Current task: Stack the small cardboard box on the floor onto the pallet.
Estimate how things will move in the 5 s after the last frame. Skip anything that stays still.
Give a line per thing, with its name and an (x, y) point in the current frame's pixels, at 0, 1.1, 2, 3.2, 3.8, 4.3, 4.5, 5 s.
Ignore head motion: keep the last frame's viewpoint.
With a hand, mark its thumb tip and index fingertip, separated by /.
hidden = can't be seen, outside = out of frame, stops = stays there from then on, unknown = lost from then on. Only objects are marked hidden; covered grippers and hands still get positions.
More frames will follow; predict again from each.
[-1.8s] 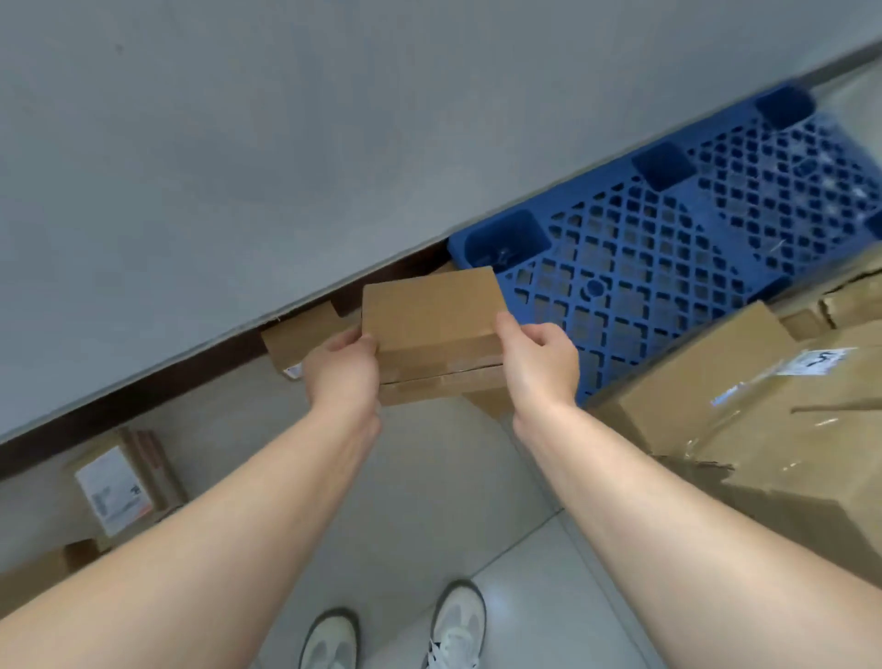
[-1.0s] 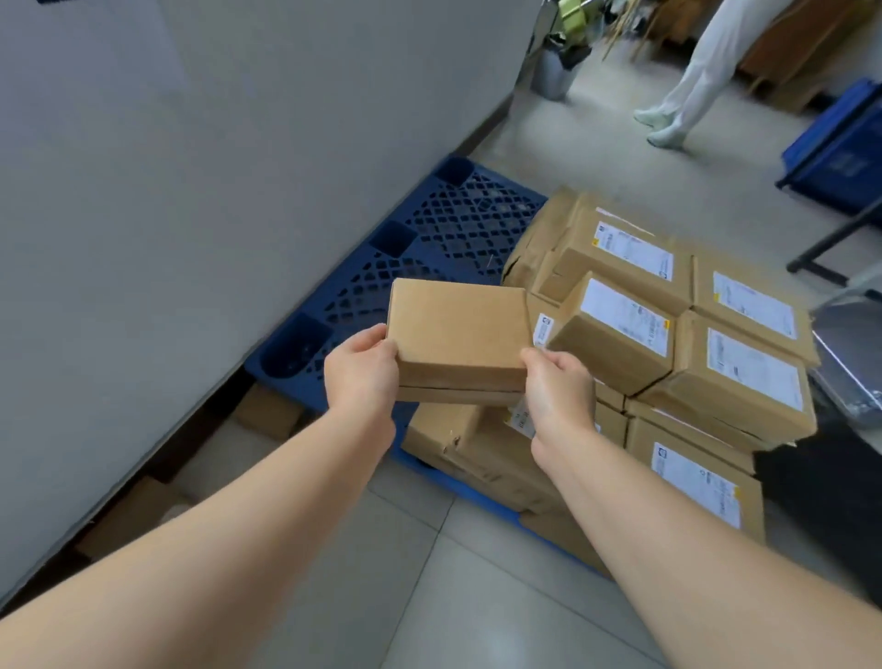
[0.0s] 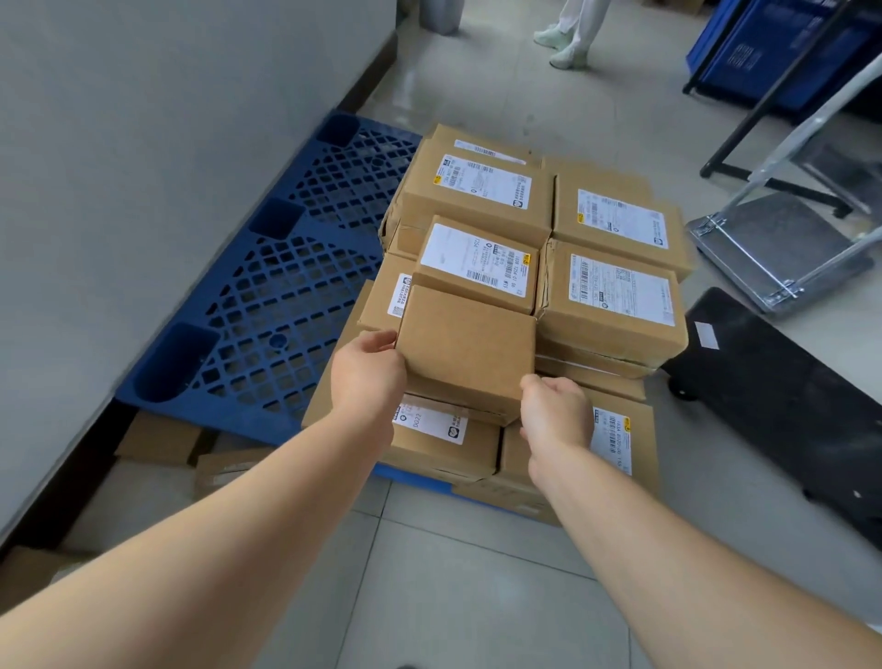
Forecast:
plain brown cardboard box: (466, 350) (508, 355) stops
small cardboard box with white shipping label: (227, 469) (227, 469) (227, 469) (230, 473) (193, 491) (61, 351) (20, 286) (76, 193)
left hand: (391, 359)/(396, 327) (245, 310)/(258, 284) outside (190, 478)/(188, 470) (133, 471)/(149, 489) outside outside outside
right hand: (528, 378)/(527, 377) (388, 286)/(381, 287) (126, 355)/(120, 365) (261, 469)/(258, 470) (229, 455)/(225, 469) (132, 306)/(133, 339) (103, 243)/(111, 282) (180, 159)/(195, 202)

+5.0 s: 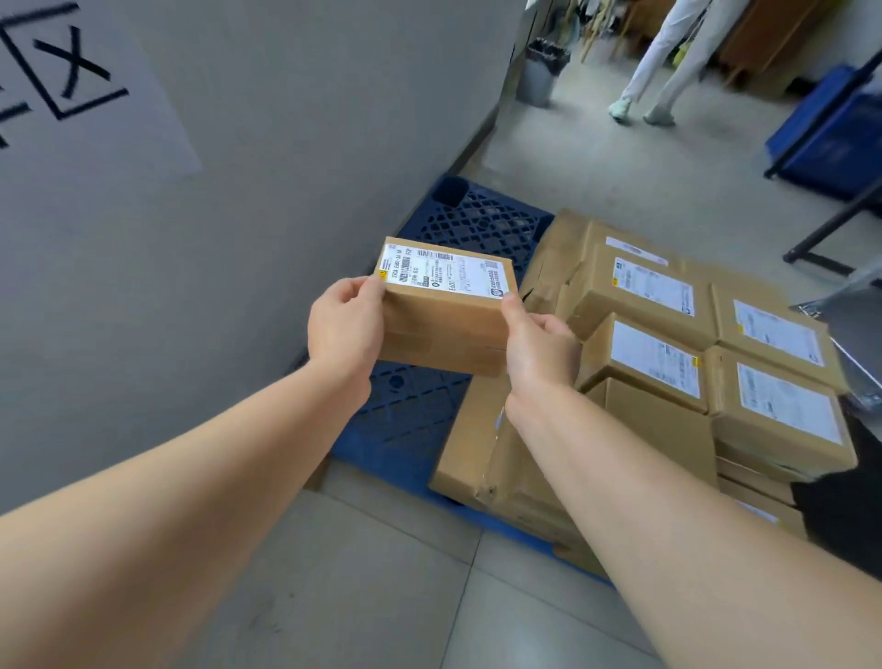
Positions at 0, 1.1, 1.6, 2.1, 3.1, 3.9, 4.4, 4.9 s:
small cardboard box with white shipping label: (444, 306) (855, 449) (826, 500) (771, 495) (756, 489) stops
left hand: (373, 273)/(384, 271) (795, 420)/(779, 404) (767, 482)/(811, 493) (734, 495)/(735, 497) (711, 465)/(711, 455) (435, 401)/(445, 403) (197, 423)/(202, 428) (186, 441)/(189, 449)
right hand: (517, 288)/(511, 316) outside outside (844, 551)/(828, 534) (828, 475)/(826, 455) (545, 388)/(536, 386) (326, 402)/(310, 400) (289, 426)/(284, 435)

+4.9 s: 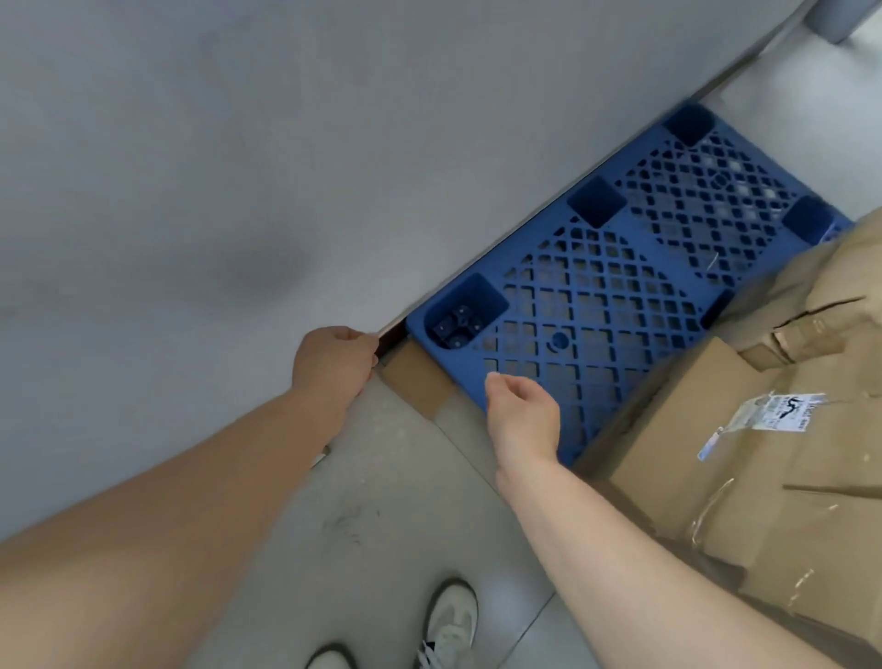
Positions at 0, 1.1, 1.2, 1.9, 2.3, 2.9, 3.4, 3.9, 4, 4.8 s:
plain brown cardboard box: (418, 379) (420, 397) (415, 409) (503, 343) (846, 268) outside outside outside outside outside
left hand: (371, 338)/(376, 351) (402, 377)/(381, 370) (392, 384)/(378, 387) (440, 288)/(436, 295) (736, 149)/(686, 182) outside outside outside outside outside
right hand: (498, 370)/(486, 378) (442, 414)/(442, 411) (443, 424)/(439, 424) (577, 357)/(552, 362) outside outside outside outside outside outside

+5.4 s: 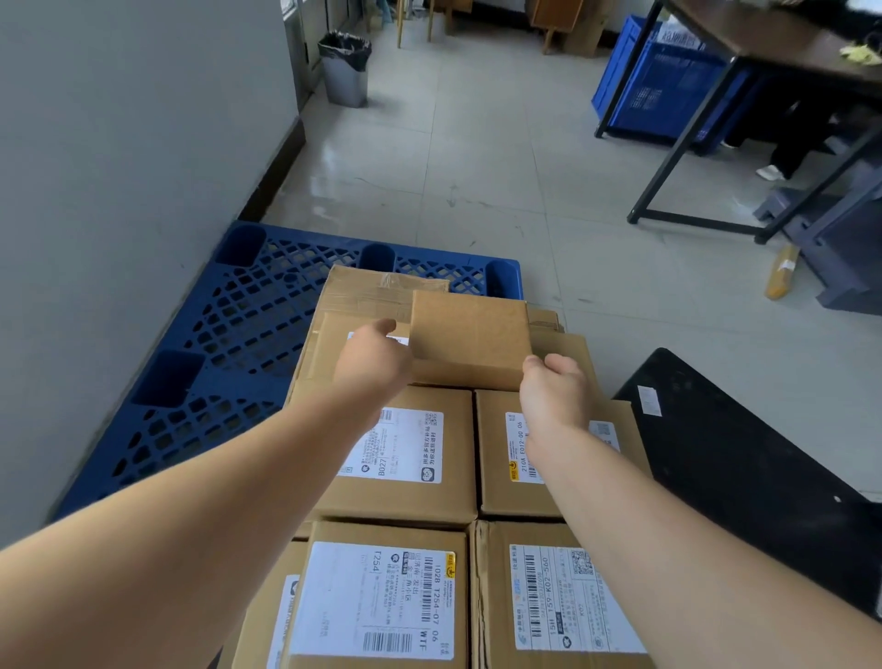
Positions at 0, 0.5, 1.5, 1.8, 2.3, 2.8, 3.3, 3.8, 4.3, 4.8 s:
left hand: (385, 343)/(388, 310) (269, 415)/(286, 371) unknown
right hand: (535, 353)/(545, 349) (448, 396)/(452, 387) outside unknown

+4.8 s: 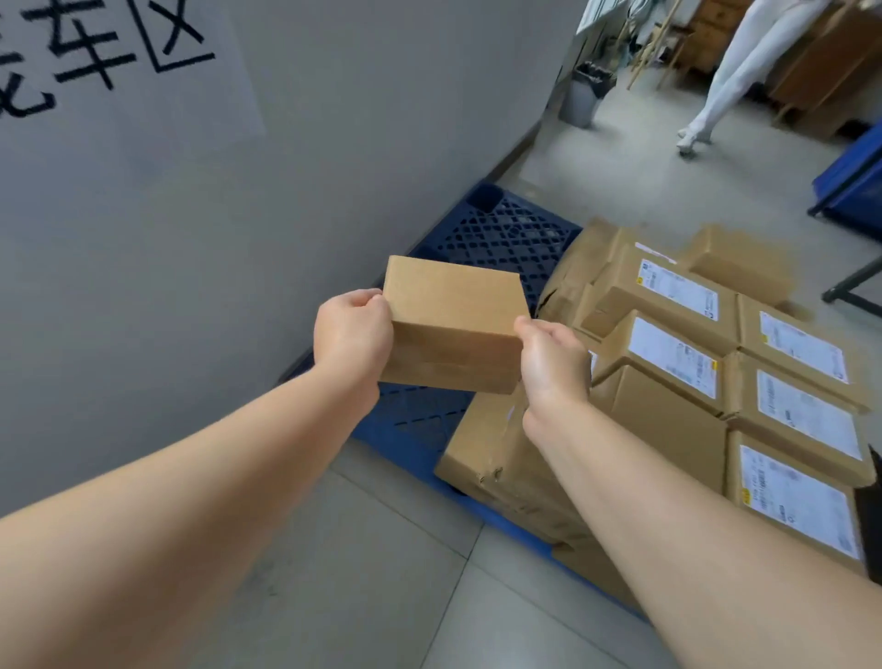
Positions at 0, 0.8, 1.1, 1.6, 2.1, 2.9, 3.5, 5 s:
brown cardboard box with clear tape: (453, 324) (770, 319) (771, 312) (770, 301) (768, 292) stops
left hand: (368, 303)/(394, 284) (724, 279)/(715, 267) (732, 285)/(721, 270) (742, 272)/(719, 256) (705, 289)/(685, 275) (423, 342)/(424, 333) outside outside
right hand: (525, 313)/(521, 317) (860, 327)/(850, 334) (854, 324)/(845, 324) (851, 313)/(840, 316) (798, 335)/(787, 348) (553, 339)/(546, 345) (145, 536)/(147, 546) outside

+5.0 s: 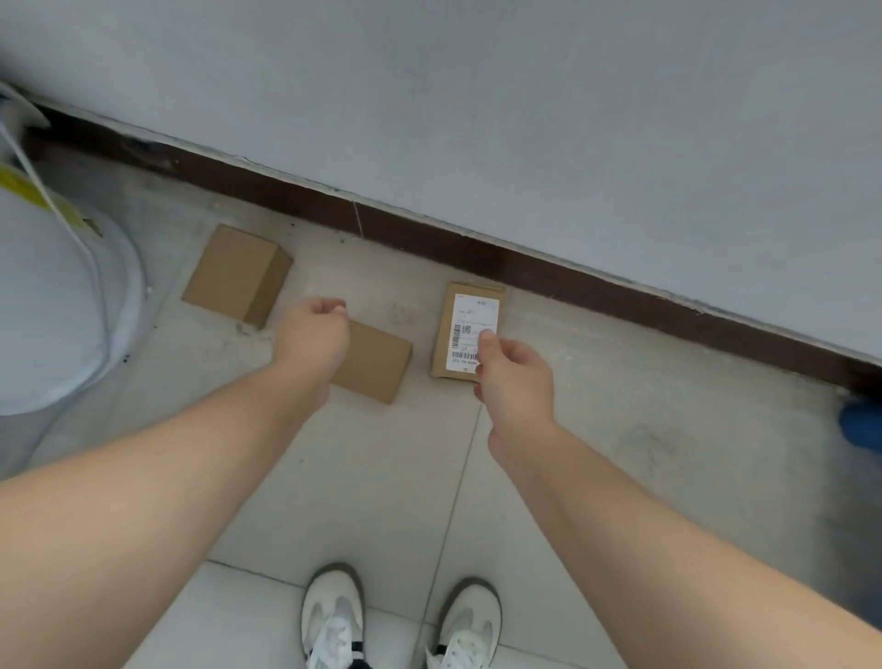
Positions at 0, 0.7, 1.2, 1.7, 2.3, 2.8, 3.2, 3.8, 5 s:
plain brown cardboard box: (369, 361) (366, 360) (474, 317) hidden hidden hidden hidden hidden hidden
left hand: (338, 307)/(347, 300) (323, 349)/(328, 349) (379, 280)/(401, 272) outside unknown
right hand: (482, 331)/(476, 341) (401, 366)/(394, 368) (541, 343)/(537, 330) outside unknown

